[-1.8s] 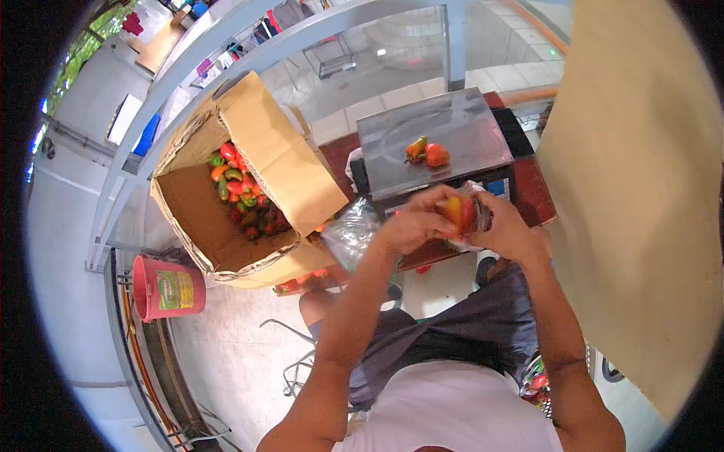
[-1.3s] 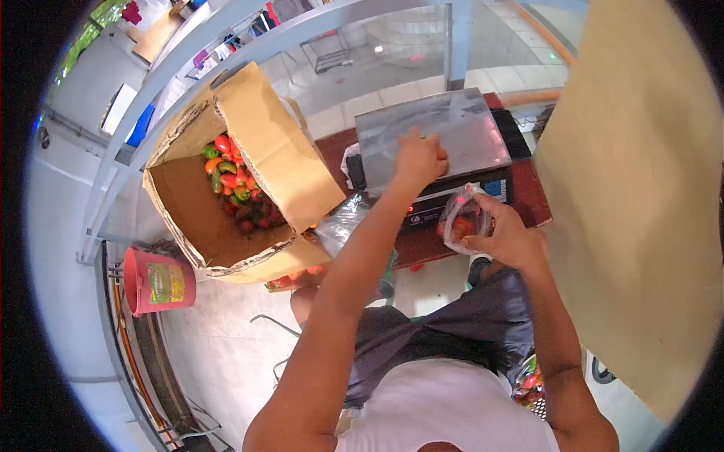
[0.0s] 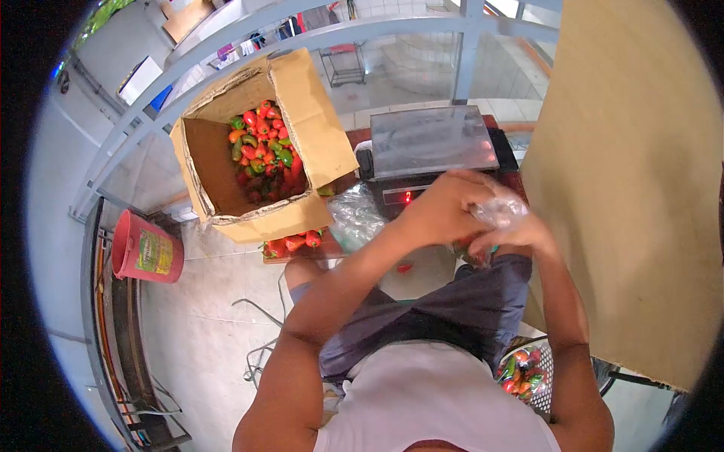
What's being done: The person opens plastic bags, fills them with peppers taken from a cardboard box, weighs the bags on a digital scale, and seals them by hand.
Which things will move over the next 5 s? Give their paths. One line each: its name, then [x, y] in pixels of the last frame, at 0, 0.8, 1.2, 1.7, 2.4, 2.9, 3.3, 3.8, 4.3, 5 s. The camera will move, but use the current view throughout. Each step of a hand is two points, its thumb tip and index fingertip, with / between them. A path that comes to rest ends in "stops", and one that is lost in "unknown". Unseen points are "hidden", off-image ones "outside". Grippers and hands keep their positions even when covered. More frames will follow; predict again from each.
clear plastic bag of peppers: [493, 221] [448, 375] [483, 270] [422, 286] [418, 248] [424, 283] [422, 284] [439, 299] [427, 309] [538, 388]
left hand: [499, 221]/[494, 207] [410, 350]/[398, 343] [498, 397]/[516, 378] [439, 342]/[443, 335] [443, 321]/[446, 313] [409, 286]/[412, 292] [431, 285]/[416, 267] [435, 285]/[425, 269] [419, 296]/[399, 255] [365, 224]/[359, 226]
right hand: [468, 236]/[464, 192] [436, 352]/[426, 348] [515, 322]/[523, 310] [471, 293]/[463, 293] [449, 268]/[457, 266] [428, 293]/[422, 280] [438, 266]/[436, 260] [444, 285]/[443, 285] [440, 307]/[444, 296] [547, 358]/[542, 358]

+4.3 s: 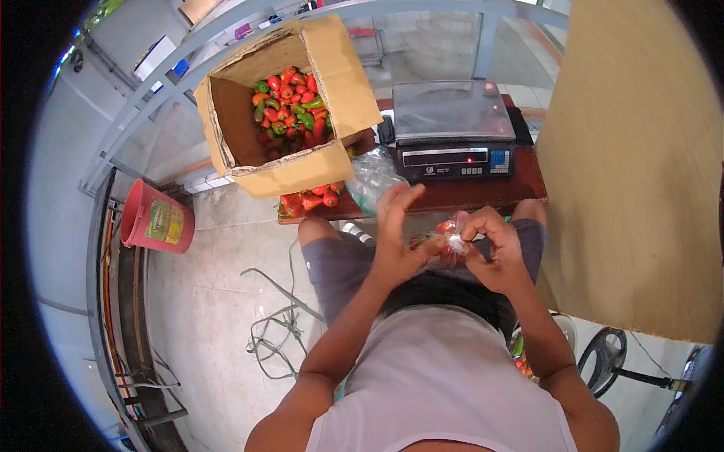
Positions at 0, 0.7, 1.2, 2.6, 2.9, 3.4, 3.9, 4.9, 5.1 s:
clear plastic bag of peppers: [450, 241] [546, 368] [535, 357] hidden hidden hidden hidden hidden hidden
clear plastic bag: hidden hidden [374, 175] [430, 231] [466, 234] [476, 239] [473, 246] [437, 227] [424, 219]
left hand: [441, 236]/[422, 193] [383, 183]/[378, 186] [380, 175]/[382, 176] [402, 218]/[395, 200] [394, 219]/[385, 195] [426, 246]/[433, 239] [430, 246]/[434, 249] [430, 256]/[426, 252] [437, 259]/[425, 257]
right hand: [462, 246]/[466, 233] [557, 336]/[551, 337] [524, 328]/[527, 313] [442, 194]/[444, 189] [472, 189]/[476, 190] [494, 191]/[495, 199] [490, 196]/[493, 198] [459, 228]/[464, 222] [440, 249]/[442, 251]

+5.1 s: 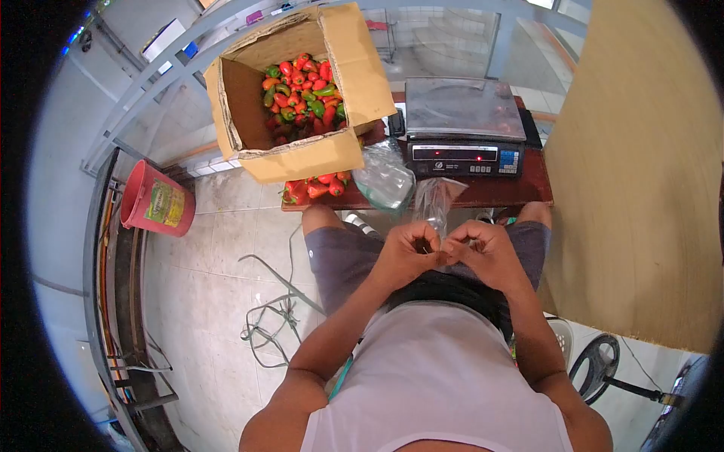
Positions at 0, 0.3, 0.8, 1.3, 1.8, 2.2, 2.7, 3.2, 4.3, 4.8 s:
clear plastic bag: [436, 212] [429, 221] [440, 218] [449, 223] [440, 226] [442, 229] [441, 224] [436, 212] [501, 182] [499, 179]
left hand: [446, 254]/[434, 251] [417, 237]/[409, 237] [426, 237]/[422, 232] [435, 245]/[429, 235] [417, 234]/[414, 222] [427, 247]/[428, 244] [429, 254]/[428, 245] [428, 228]/[409, 236] [310, 73]/[288, 61] [300, 88]/[285, 74]
right hand: [450, 243]/[451, 245] [472, 223]/[465, 225] [475, 218]/[481, 202] [472, 221]/[474, 219] [460, 234]/[460, 210] [466, 225]/[468, 207] [461, 228]/[457, 217] [461, 223]/[451, 200] [511, 199]/[516, 190] [510, 197]/[515, 196]

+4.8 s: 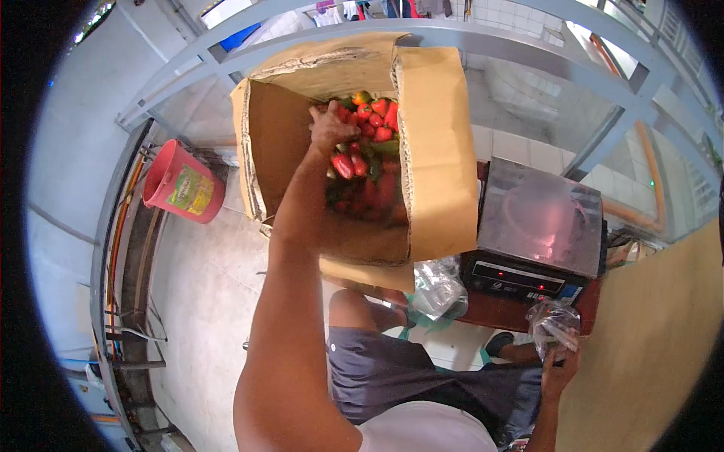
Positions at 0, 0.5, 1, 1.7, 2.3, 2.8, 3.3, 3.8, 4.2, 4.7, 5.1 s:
clear plastic bag: [553, 325] [550, 332] [512, 321] [504, 327] [512, 334] [507, 331] [504, 327] [507, 332] [506, 335] [508, 337] [513, 342]
handful of orange and green peppers: [336, 127] [340, 153] [505, 328] [506, 330] [507, 339] [499, 339] [502, 332] [506, 337] [501, 337] [502, 339] [509, 339]
handful of red, yellow and green peppers: hidden hidden hidden hidden hidden hidden hidden hidden hidden [345, 203] [393, 300]
left hand: [355, 133]/[338, 108] [346, 136]/[344, 131] [488, 325]/[510, 301] [504, 317]/[506, 293] [382, 235]/[399, 216] [361, 201]/[372, 170] [371, 194]/[369, 188] [376, 201]/[372, 195] [372, 194]/[367, 192] [356, 202]/[356, 197] [383, 271]/[419, 263]
right hand: [555, 351]/[559, 348] [550, 358]/[562, 345] [496, 348]/[513, 317] [507, 336]/[520, 315] [514, 349]/[532, 321] [510, 352]/[528, 318] [508, 352]/[525, 322] [508, 356]/[525, 325] [508, 357]/[526, 324] [509, 358]/[530, 325] [506, 368]/[531, 332]

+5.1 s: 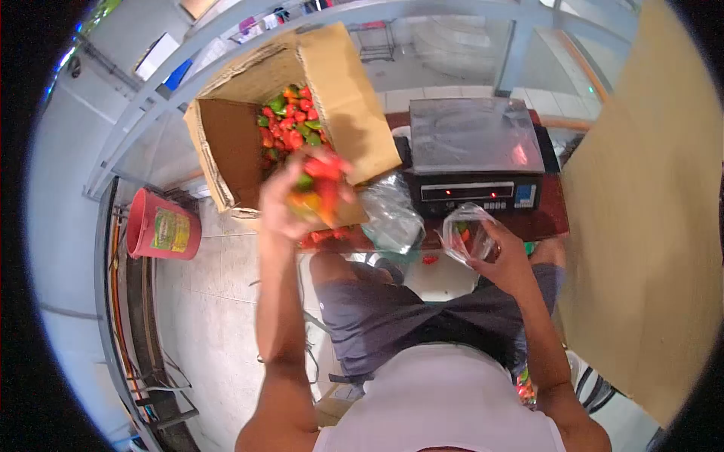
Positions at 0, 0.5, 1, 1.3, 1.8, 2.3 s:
clear plastic bag: [468, 235] [461, 232] [487, 115] [484, 126] stops
handful of red, yellow and green peppers: [318, 189] [459, 232] [480, 114] [483, 121] stops
left hand: [302, 164]/[329, 157] [453, 235]/[458, 214] [343, 254]/[347, 242] [352, 254]/[355, 244] [359, 255]/[360, 245] [380, 245]/[382, 236]
right hand: [472, 262]/[482, 222] [480, 247]/[480, 208] [507, 137]/[504, 90] [499, 144]/[494, 108] [504, 137]/[499, 121] [499, 133]/[491, 109]

